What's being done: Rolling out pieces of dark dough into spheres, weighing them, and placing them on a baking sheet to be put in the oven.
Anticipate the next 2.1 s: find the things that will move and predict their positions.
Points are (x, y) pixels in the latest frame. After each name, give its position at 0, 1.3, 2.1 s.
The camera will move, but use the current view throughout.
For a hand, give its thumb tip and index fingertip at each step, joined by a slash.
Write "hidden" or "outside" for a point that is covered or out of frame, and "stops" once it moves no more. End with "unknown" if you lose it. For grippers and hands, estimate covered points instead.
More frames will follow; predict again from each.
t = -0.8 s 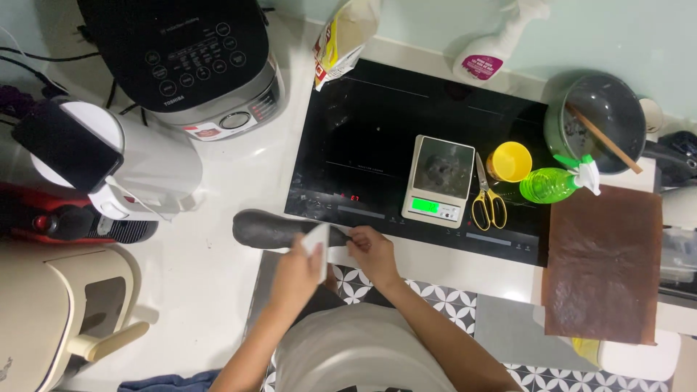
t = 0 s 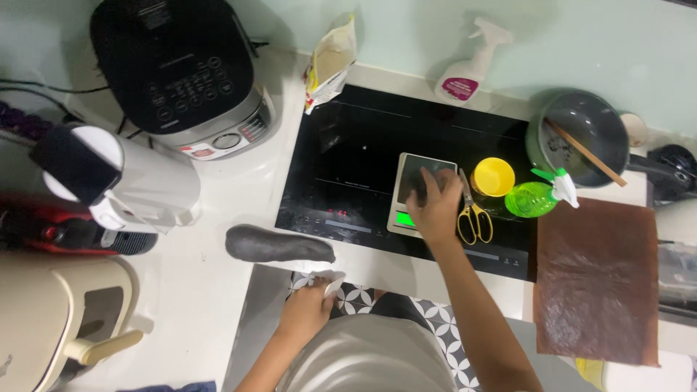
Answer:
white dough scraper: (333, 285) (305, 271) (324, 244)
small piece of dark dough: (423, 182) (422, 192) (440, 201)
left hand: (330, 295)/(327, 280) (308, 264)/(283, 257) (432, 207)/(442, 200)
right hand: (410, 194)/(412, 182) (328, 268)/(333, 260) (460, 267)/(467, 237)

